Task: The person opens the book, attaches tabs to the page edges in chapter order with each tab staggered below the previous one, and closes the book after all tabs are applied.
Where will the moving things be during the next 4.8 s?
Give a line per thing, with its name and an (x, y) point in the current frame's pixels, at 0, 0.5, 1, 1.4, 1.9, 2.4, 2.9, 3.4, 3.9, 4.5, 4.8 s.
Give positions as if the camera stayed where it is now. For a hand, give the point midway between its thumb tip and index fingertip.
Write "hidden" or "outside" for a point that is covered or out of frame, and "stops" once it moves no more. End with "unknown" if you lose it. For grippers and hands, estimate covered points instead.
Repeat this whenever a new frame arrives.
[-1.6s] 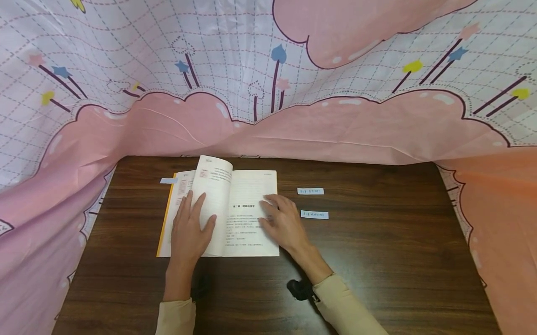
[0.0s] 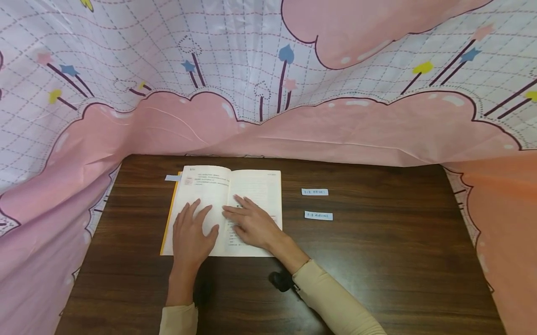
right hand: (233, 218) (232, 218) (233, 214) (235, 212) (233, 210) (232, 205) (230, 203) (229, 202) (227, 201) (227, 196) (227, 190)

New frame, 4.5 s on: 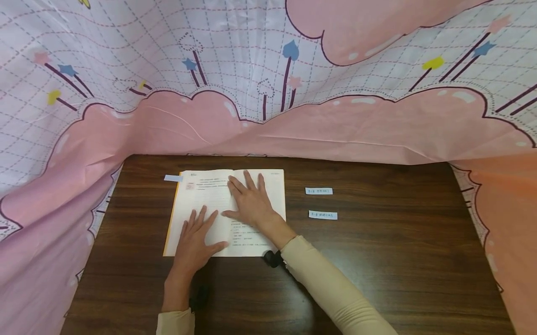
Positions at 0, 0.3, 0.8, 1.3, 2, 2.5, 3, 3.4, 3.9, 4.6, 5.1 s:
right hand: (230, 196) (230, 190) (231, 183) (231, 178) (230, 193) (228, 203) (229, 217) (228, 226) (229, 241) (230, 253) (229, 257)

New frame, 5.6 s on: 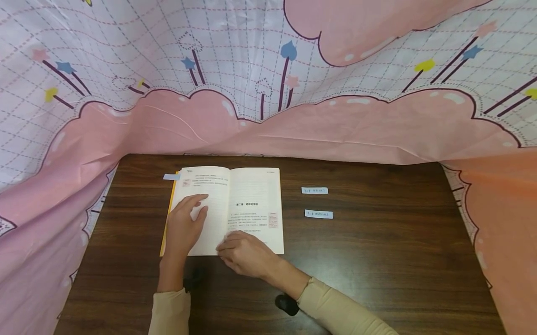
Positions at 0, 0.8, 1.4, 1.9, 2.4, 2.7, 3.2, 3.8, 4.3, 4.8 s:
left hand: (212, 202) (226, 199) (240, 199) (244, 199) (249, 201) (254, 204) (256, 204) (266, 207) (272, 208) (288, 210)
right hand: (226, 255) (235, 242) (255, 227) (269, 218) (286, 212) (297, 209) (311, 208) (320, 209) stops

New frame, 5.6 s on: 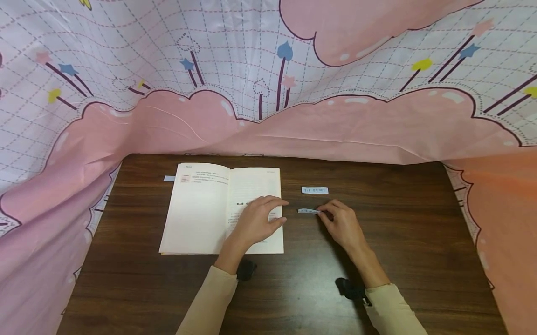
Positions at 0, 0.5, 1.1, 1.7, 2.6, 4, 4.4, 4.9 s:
light blue chapter tab: (311, 211) (297, 205) (291, 205) (287, 196) stops
left hand: (290, 210) (288, 203) (284, 201) (279, 195) (279, 197) (278, 201) stops
right hand: (319, 212) (306, 204) (298, 203) (294, 196) (293, 196) (293, 198) (293, 197) (287, 196)

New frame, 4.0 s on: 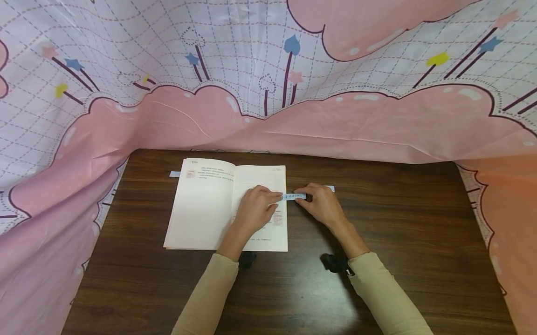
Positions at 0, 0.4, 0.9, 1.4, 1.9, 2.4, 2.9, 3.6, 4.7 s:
left hand: (283, 199) (283, 200) (281, 199) (281, 200) (281, 202) (280, 203) (278, 205) (281, 209) (287, 215)

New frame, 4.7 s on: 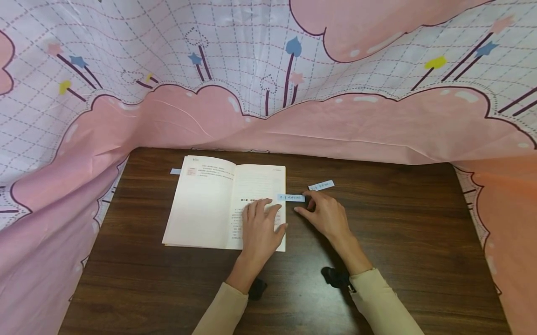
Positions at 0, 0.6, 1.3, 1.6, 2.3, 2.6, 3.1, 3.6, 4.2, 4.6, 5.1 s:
light blue chapter tab: (291, 197) (291, 197) (291, 197) (291, 197) (271, 188) (255, 184) (240, 183) (231, 181) (224, 171) (205, 165) (176, 180)
left hand: (287, 215) (289, 218) (287, 217) (287, 218) (272, 214) (265, 215) (253, 213) (249, 212) (240, 208) (232, 208) (234, 213)
right hand: (302, 200) (303, 203) (303, 203) (303, 202) (303, 200) (289, 209) (266, 219) (262, 218) (259, 217) (251, 216) (247, 214)

